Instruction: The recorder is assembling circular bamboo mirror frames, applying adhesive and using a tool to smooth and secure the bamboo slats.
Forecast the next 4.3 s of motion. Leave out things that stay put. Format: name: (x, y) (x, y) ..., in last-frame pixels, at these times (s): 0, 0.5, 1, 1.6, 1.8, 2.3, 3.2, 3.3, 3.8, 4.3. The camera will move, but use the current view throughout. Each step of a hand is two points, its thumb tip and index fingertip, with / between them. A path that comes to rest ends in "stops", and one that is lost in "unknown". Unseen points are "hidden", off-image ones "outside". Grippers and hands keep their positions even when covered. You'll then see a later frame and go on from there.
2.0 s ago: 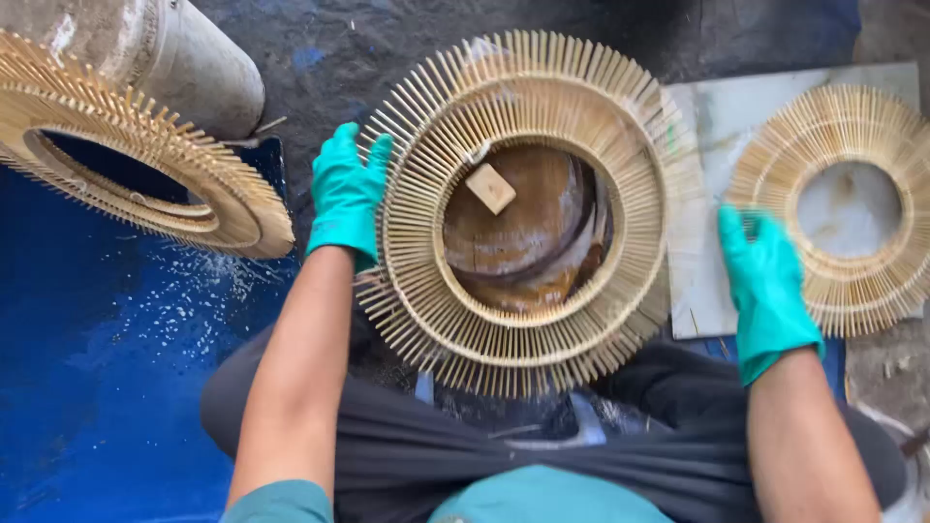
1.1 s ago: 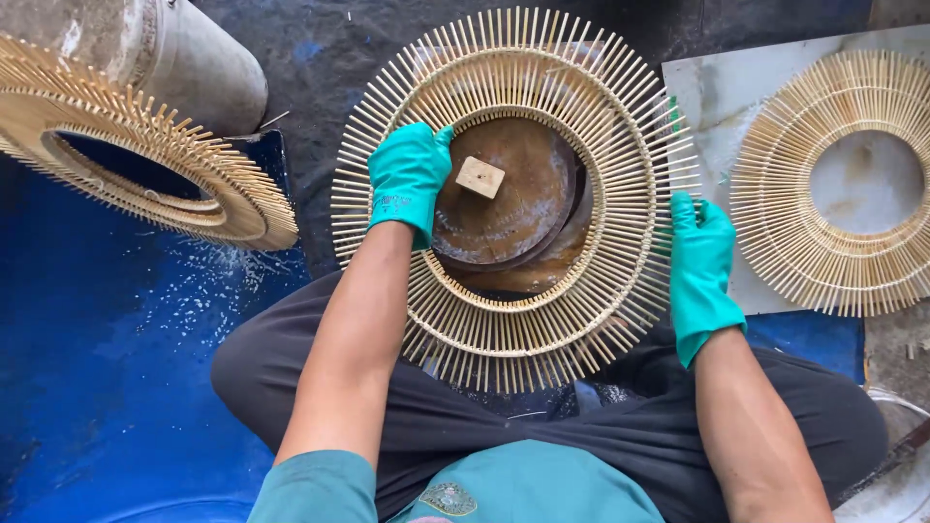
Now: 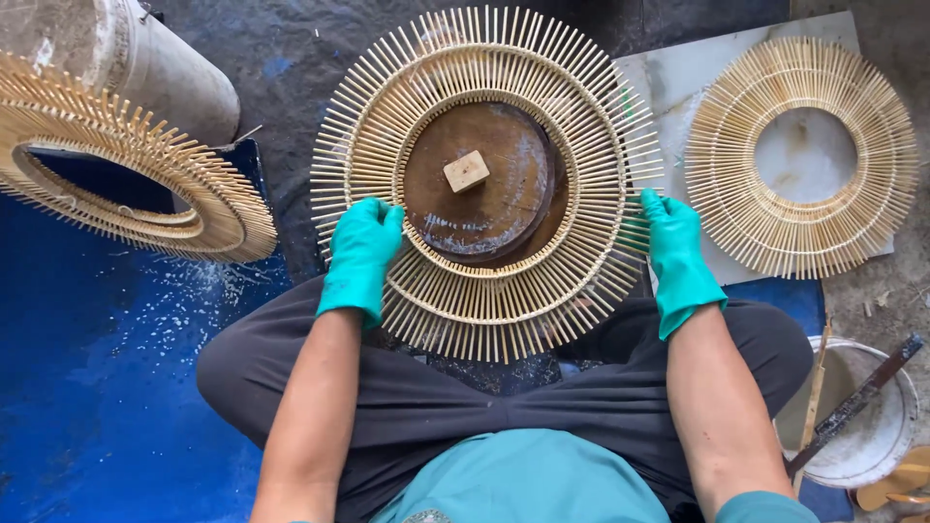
large bamboo sunburst frame: (487, 183) (485, 183) (490, 189) (497, 157) (485, 170) (491, 178) (488, 198) (489, 200) (488, 196) (501, 176)
round wooden disc with block handle: (477, 180) (481, 183) (476, 193) (484, 162) (478, 175) (494, 179) (488, 191) (488, 191) (485, 186) (496, 183)
left hand: (403, 215)/(397, 219) (409, 149)/(394, 151) (410, 144)/(396, 151) (338, 146)/(303, 141) (330, 214)/(324, 222) (452, 117)/(415, 109) (463, 121)/(434, 112) (466, 117)/(438, 108) (465, 105)/(436, 106) (345, 126)/(322, 120)
right hand: (650, 191)/(643, 201) (458, 101)/(483, 82) (434, 112)/(473, 95) (678, 184)/(662, 199) (662, 135)/(657, 152) (539, 81)/(575, 94) (491, 117)/(528, 120) (491, 117)/(527, 118) (489, 104)/(522, 109) (679, 194)/(672, 197)

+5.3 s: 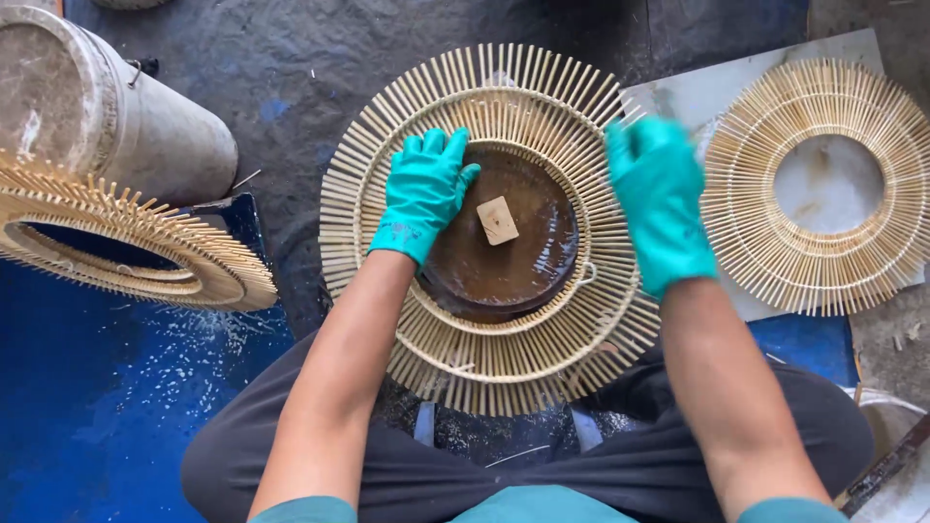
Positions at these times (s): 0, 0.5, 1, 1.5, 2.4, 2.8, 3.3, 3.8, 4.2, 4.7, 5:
large bamboo sunburst frame: (497, 230) (507, 219) (517, 211) (547, 256) (547, 219) (510, 225) (499, 219) (500, 216) (500, 213) (496, 229) (494, 235)
round wooden disc with block handle: (498, 230) (508, 219) (520, 211) (502, 227) stops
left hand: (474, 171)/(463, 131) (467, 159)/(454, 125) (465, 204)/(443, 150) (546, 417)/(573, 383) (285, 376)/(263, 347) (362, 287)/(361, 275) (384, 268)/(328, 239) (529, 229)/(490, 136) (526, 218)/(488, 125) (532, 234)/(494, 143) (534, 237)/(498, 145)
right hand: (615, 122)/(628, 134) (545, 144)/(578, 152) (664, 131)/(684, 136) (701, 247)/(687, 249) (767, 266)/(714, 236) (671, 240)/(672, 243) (657, 224)/(664, 229) (647, 223)/(648, 229) (650, 225)/(650, 232) (556, 232)/(569, 175) (553, 242)/(573, 182)

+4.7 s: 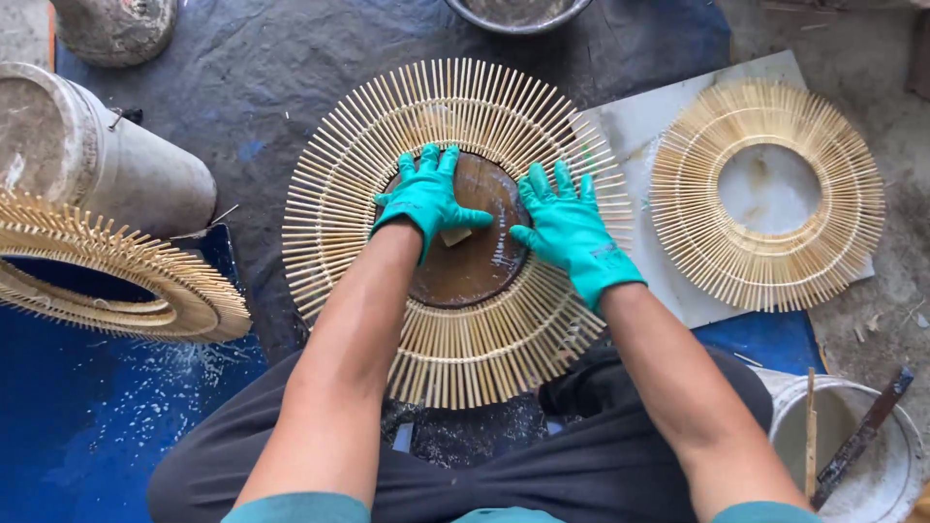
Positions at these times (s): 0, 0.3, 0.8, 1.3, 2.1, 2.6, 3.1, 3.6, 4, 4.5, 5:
large bamboo sunburst frame: (456, 230) (458, 235) (459, 223) (452, 240) (434, 224) (437, 215) (439, 198) (448, 192) (442, 202) (451, 202) (360, 213)
round wooden disc with block handle: (455, 228) (455, 228) (453, 221) (447, 240) (427, 223) (429, 218) (433, 198) (442, 189) (436, 202) (445, 197) (398, 157)
left hand: (488, 231)/(451, 148) (489, 233)/(453, 149) (447, 211)/(410, 158) (444, 258)/(390, 197) (408, 308)/(366, 239) (398, 291)/(361, 207) (411, 280)/(359, 198) (429, 276)/(377, 198) (420, 275)/(377, 190) (466, 193)/(442, 180) (382, 174)/(378, 175)
right hand: (516, 231)/(525, 176) (513, 241)/(530, 183) (516, 257)/(532, 184) (512, 280)/(537, 221) (497, 247)/(517, 202) (504, 267)/(512, 180) (506, 252)/(512, 172) (515, 225)/(517, 149) (513, 244)/(524, 171) (596, 246)/(590, 247) (642, 208)/(609, 192)

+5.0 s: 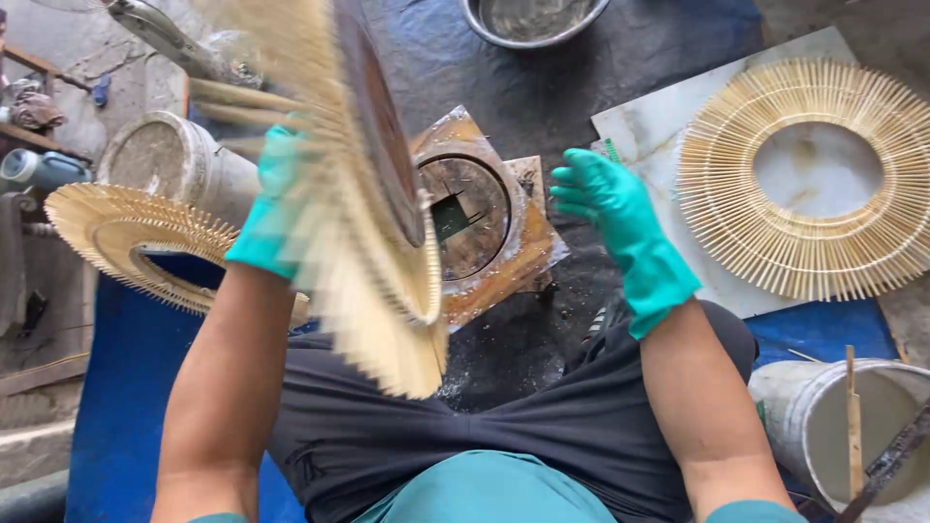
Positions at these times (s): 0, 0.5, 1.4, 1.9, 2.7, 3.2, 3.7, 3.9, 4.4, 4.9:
large bamboo sunburst frame: (356, 182) (374, 186) (472, 199) (438, 170) (434, 162) (434, 162) (434, 162) (420, 164) stops
round wooden disc with block handle: (382, 123) (404, 159) (465, 194) (440, 169) (429, 153) (429, 153) (429, 153) (417, 155) (423, 147) (426, 150)
long dark metal blade tool: (889, 462) (889, 462) (889, 462) (909, 392) outside (545, 100) (543, 143) (590, 116) (603, 126) (625, 129)
thin bamboo measuring stick: (853, 429) (853, 429) (853, 429) (853, 429) (824, 301) (489, 204) (490, 182) (555, 167) (580, 172) (586, 175)
left hand: (363, 130)/(363, 136) (247, 219)/(270, 219) (325, 224)/(342, 226) (455, 221)/(419, 166) (498, 198)/(478, 159) (418, 167)/(431, 174) (441, 183)/(444, 169) (424, 180)/(392, 132) (428, 192)/(385, 132) (413, 197)/(392, 134)
right hand: (590, 156)/(570, 154) (585, 169)/(566, 159) (596, 172)/(595, 169) (876, 298)/(899, 298) (877, 330)/(883, 344) (557, 147)/(588, 134) (524, 181)/(528, 163) (571, 166)/(584, 167) (591, 169)/(607, 175) (604, 179)/(621, 186)

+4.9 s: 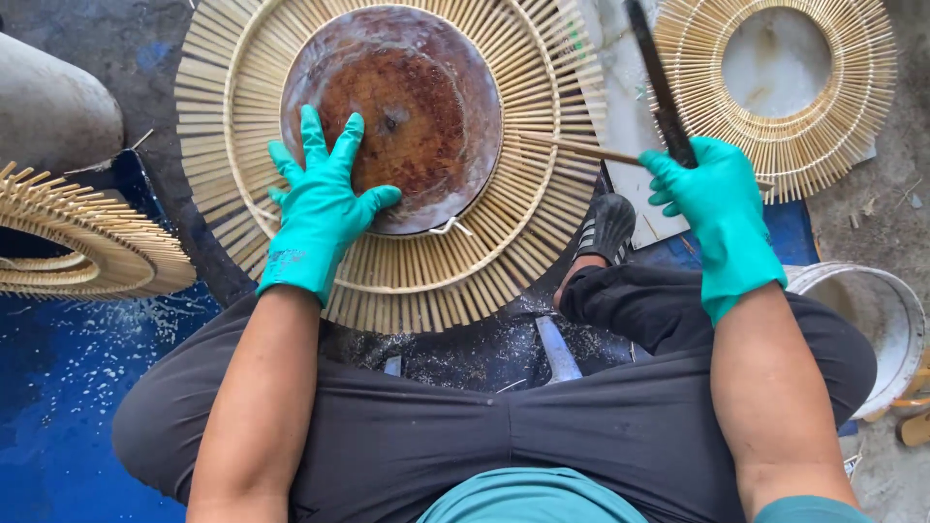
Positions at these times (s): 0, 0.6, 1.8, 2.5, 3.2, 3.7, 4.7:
large bamboo sunburst frame: (389, 131) (393, 131) (417, 125) (405, 123) (397, 122) (409, 133) (400, 118)
round wooden disc with block handle: (392, 119) (393, 121) (416, 118) (404, 114) (399, 113) (411, 127) (400, 108)
long dark metal blade tool: (663, 94) (635, 98) (627, 311) (654, 95) (598, 319) (609, 312) (658, 132)
thin bamboo measuring stick: (618, 157) (604, 160) (628, 260) (619, 154) (603, 279) (618, 276) (617, 148)
left hand: (400, 201)/(355, 115) (416, 205)/(353, 114) (412, 207)/(393, 126) (409, 210)/(376, 116) (424, 195)/(373, 108) (412, 204)/(379, 109) (414, 199)/(374, 111)
right hand: (639, 162)/(655, 166) (625, 157)/(637, 159) (618, 281)/(581, 282) (623, 143)/(657, 150) (593, 277)/(555, 278) (610, 275)/(574, 271) (623, 146)/(643, 150)

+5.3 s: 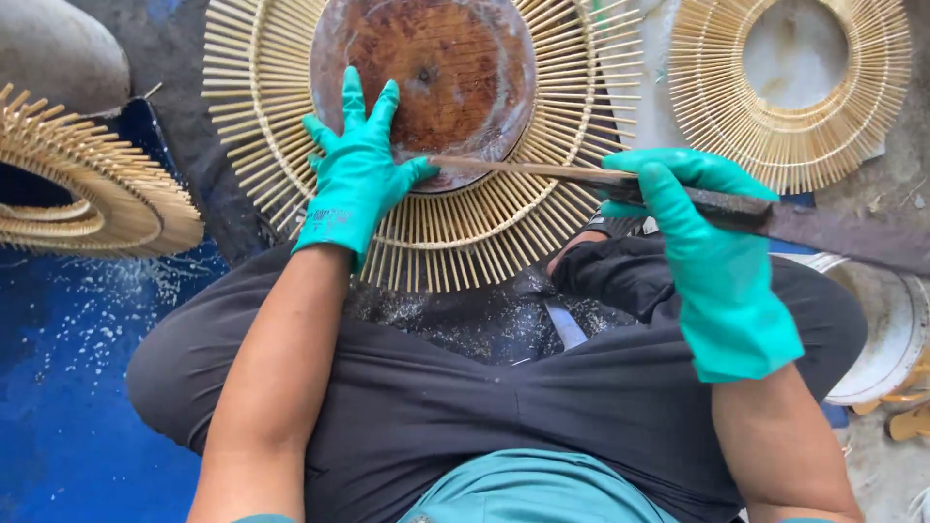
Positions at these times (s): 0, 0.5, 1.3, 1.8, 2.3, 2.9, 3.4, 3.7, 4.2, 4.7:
large bamboo sunburst frame: (421, 90) (427, 96) (428, 92) (426, 91) (429, 100) (426, 94) (432, 95) (438, 104) (437, 94) (436, 105)
round wooden disc with block handle: (423, 77) (428, 86) (427, 81) (426, 79) (430, 89) (424, 84) (431, 87) (436, 96) (437, 85) (434, 95)
long dark metal blade tool: (777, 221) (802, 206) (756, 108) (764, 156) (737, 103) (711, 278) (651, 312) (634, 294) (639, 270) (643, 264)
thin bamboo measuring stick: (545, 170) (583, 187) (645, 144) (597, 171) (655, 139) (671, 216) (611, 280) (603, 255) (627, 246) (659, 237)
left hand: (434, 173)/(392, 82) (422, 173)/(394, 83) (438, 170)/(392, 83) (437, 177)/(390, 85) (438, 181)/(392, 93) (445, 172)/(384, 86) (447, 175)/(393, 86) (446, 174)/(400, 82) (430, 179)/(406, 93) (426, 181)/(413, 87)
right hand: (648, 170)/(639, 160) (670, 166)/(667, 180) (677, 142)/(687, 156) (638, 146)/(648, 151) (670, 131)/(685, 145) (709, 193)/(685, 183) (632, 245)/(605, 230) (648, 242)/(621, 222) (659, 218)/(621, 223) (640, 210)/(606, 195)

